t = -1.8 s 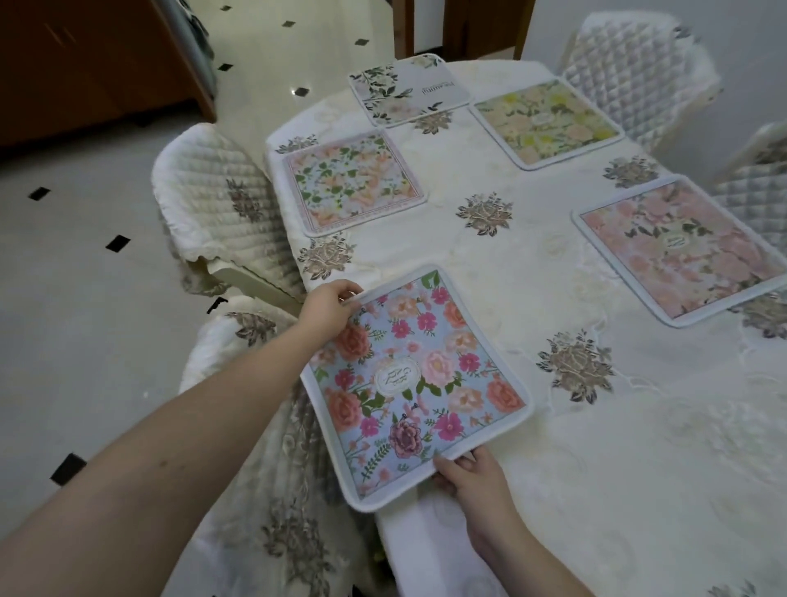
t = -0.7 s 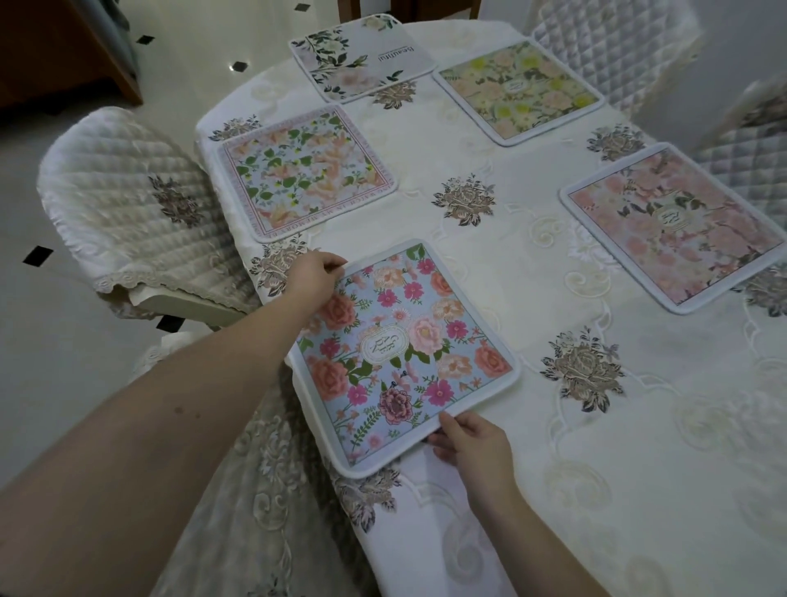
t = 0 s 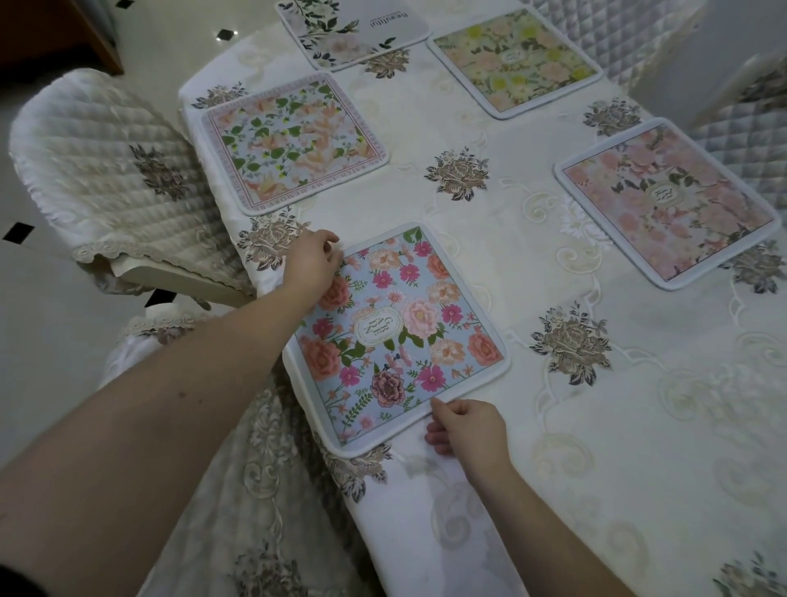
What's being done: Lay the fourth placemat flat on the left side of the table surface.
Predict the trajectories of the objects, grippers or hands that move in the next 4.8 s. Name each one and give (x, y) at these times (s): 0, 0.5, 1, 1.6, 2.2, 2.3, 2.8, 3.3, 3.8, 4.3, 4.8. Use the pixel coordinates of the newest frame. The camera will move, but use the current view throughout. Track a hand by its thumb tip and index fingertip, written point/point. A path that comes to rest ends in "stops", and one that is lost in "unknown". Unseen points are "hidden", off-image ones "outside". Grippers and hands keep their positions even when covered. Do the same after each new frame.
left hand: (336, 248)/(333, 241) (357, 328)/(351, 299) (372, 368)/(352, 332) (326, 374)/(295, 343) (358, 319)/(335, 285) (354, 321)/(324, 288) (311, 294)/(287, 271) (326, 285)/(301, 260) (286, 300)/(255, 277) (380, 384)/(357, 351) (350, 413)/(315, 375)
right hand: (434, 401)/(432, 422) (459, 357)/(448, 351) (394, 341)/(398, 302) (467, 315)/(470, 282) (370, 301)/(363, 269) (385, 291)/(383, 257) (384, 276)/(377, 242) (358, 274)/(360, 240) (431, 251)/(435, 219) (411, 364)/(410, 325) (474, 353)/(481, 316)

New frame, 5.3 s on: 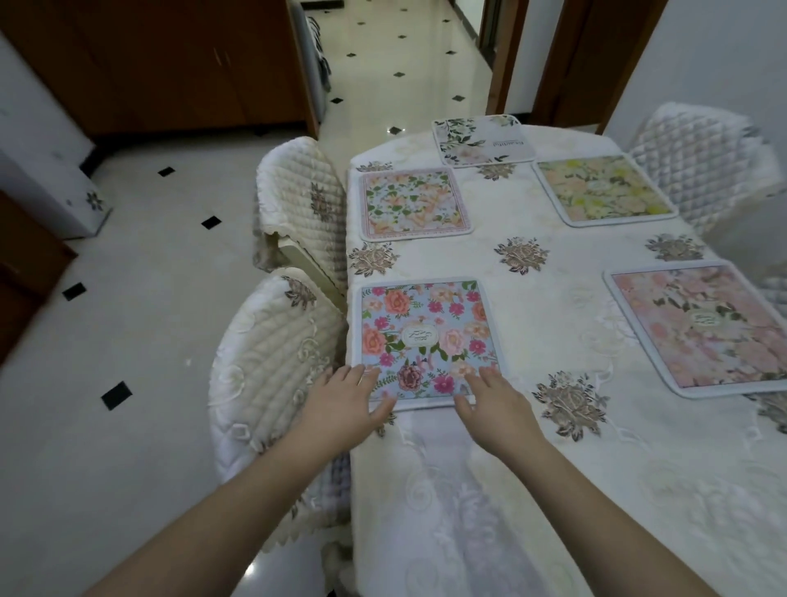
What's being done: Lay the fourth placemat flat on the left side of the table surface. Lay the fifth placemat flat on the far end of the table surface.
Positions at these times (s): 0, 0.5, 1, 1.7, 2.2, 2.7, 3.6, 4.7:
left hand: (391, 393)/(375, 363) (234, 481)/(236, 419) outside outside outside outside (65, 144)/(73, 128) (188, 71)/(201, 65)
right hand: (458, 390)/(466, 367) (328, 456)/(351, 408) (55, 559)/(107, 482) (17, 479)/(53, 427) outside/(2, 317) outside (91, 145)/(113, 135) (206, 81)/(222, 70)

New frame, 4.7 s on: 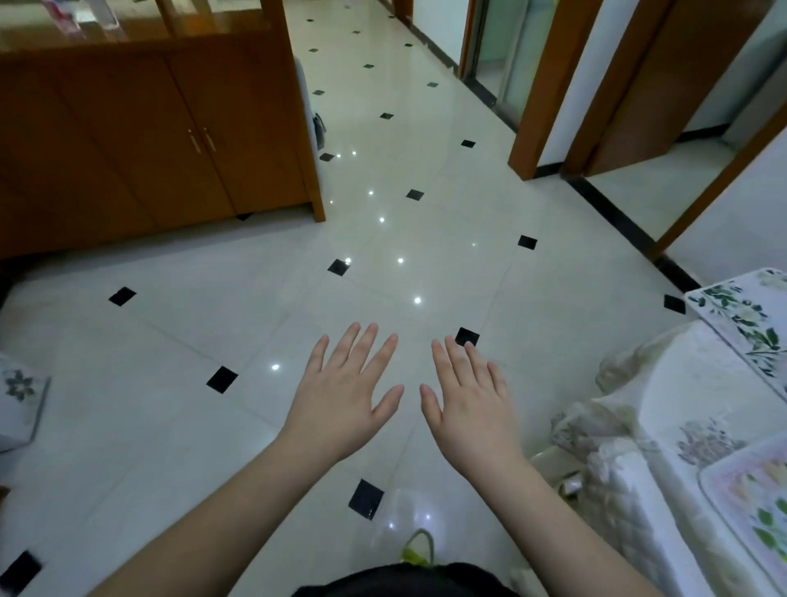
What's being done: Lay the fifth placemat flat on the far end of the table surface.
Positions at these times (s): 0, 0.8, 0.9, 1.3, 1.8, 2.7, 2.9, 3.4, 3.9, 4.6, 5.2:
left hand: (398, 382)/(391, 332) (441, 215)/(446, 192) (448, 204)/(456, 184) (507, 180)/(516, 169) (590, 175)/(602, 163) (668, 144)/(690, 145) (709, 161)/(731, 171) outside outside outside outside
right hand: (426, 381)/(440, 336) (463, 241)/(477, 223) (468, 232)/(483, 215) (521, 208)/(539, 197) (601, 198)/(619, 191) (667, 178)/(693, 179) (697, 199)/(726, 203) (786, 251)/outside outside (772, 322)/outside (759, 330)/(762, 365)

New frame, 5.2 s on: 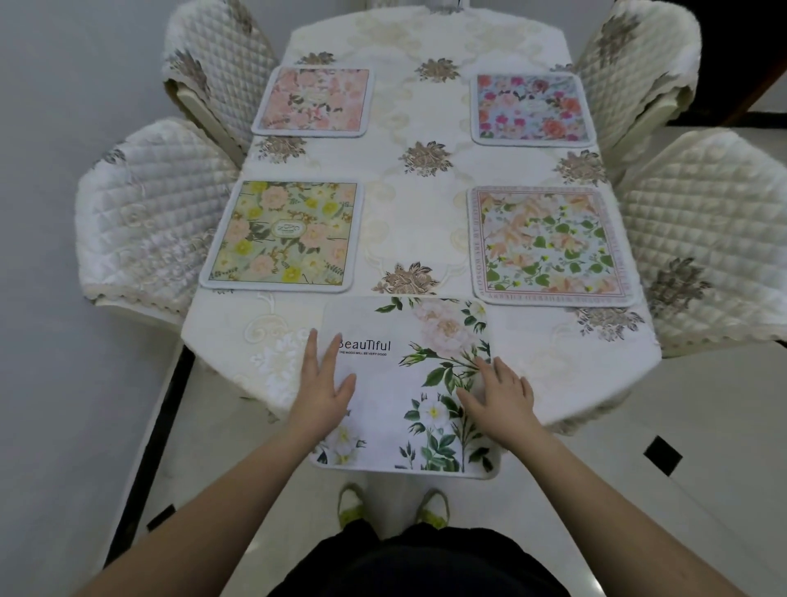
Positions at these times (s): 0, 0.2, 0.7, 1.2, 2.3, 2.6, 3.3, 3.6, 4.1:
white floral placemat printed 'Beautiful': (406, 379) (406, 379) (403, 393) (399, 395) outside outside outside outside outside
left hand: (352, 373)/(339, 334) (328, 358)/(298, 329) (326, 398)/(320, 364) (296, 386)/(295, 352) outside outside outside outside outside
right hand: (459, 385)/(478, 356) (479, 365)/(492, 344) (479, 391)/(475, 366) (501, 418)/(499, 384) outside outside outside outside outside

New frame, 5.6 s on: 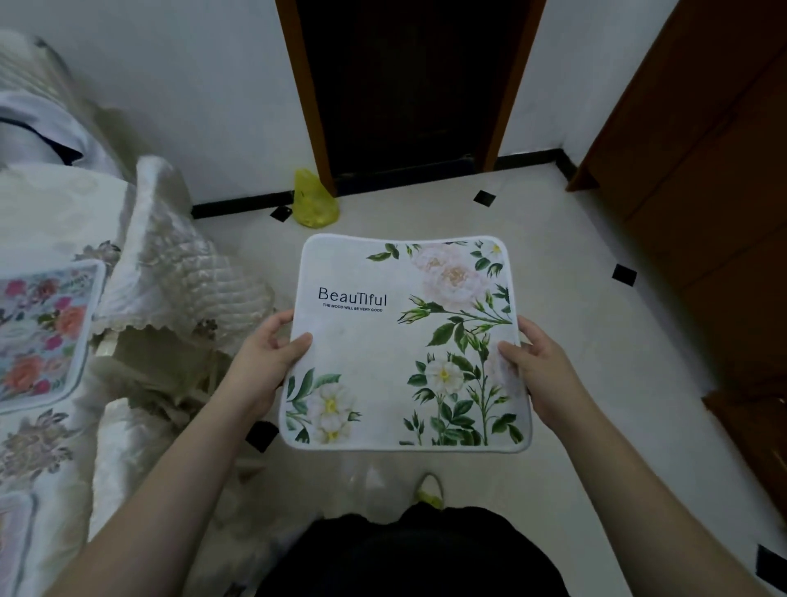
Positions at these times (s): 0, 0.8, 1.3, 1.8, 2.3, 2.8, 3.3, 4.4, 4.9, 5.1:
white floral placemat printed 'Beautiful': (405, 340) (303, 182) (293, 114) (246, 74) (162, 73) (107, 73) (49, 81) outside outside outside
left hand: (311, 335)/(310, 317) (219, 185)/(216, 175) (224, 119)/(217, 110) (187, 87)/(177, 82) (104, 93)/(97, 89) (60, 100)/(55, 98) (29, 114)/(19, 118) outside outside outside
right hand: (497, 344)/(494, 318) (375, 164)/(368, 148) (349, 96)/(341, 82) (295, 54)/(282, 40) (202, 44)/(189, 35) (134, 42)/(122, 41) (60, 51)/(44, 51) outside outside outside

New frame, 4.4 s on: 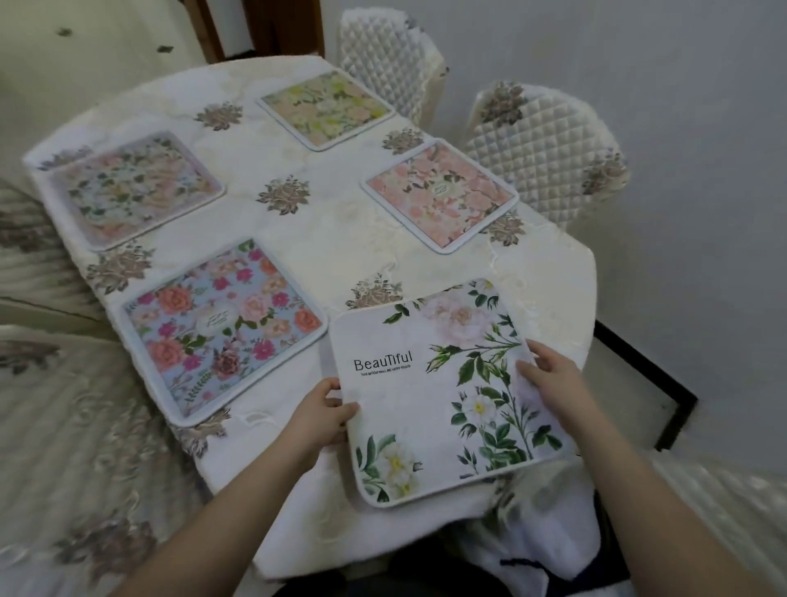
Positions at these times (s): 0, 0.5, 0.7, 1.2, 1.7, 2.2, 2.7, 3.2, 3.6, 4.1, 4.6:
white floral placemat printed 'Beautiful': (444, 388) (449, 357) (446, 358) (449, 368) stops
left hand: (356, 404)/(353, 392) (382, 397)/(381, 390) (385, 404)/(384, 400) (393, 415)/(383, 414) (394, 422)/(388, 423) (380, 392)/(373, 387) (404, 360)/(389, 334) (401, 364)/(379, 334) (377, 363)/(352, 336) (452, 398)/(428, 373) (409, 384)/(391, 351)
right hand: (517, 363)/(517, 341) (511, 311)/(504, 302) (504, 309)/(497, 301) (507, 319)/(505, 313) (509, 325)/(507, 318) (497, 319)/(491, 306) (412, 334)/(401, 314) (428, 319)/(423, 292) (459, 302)/(464, 277) (438, 367)/(428, 341) (491, 333)/(485, 309)

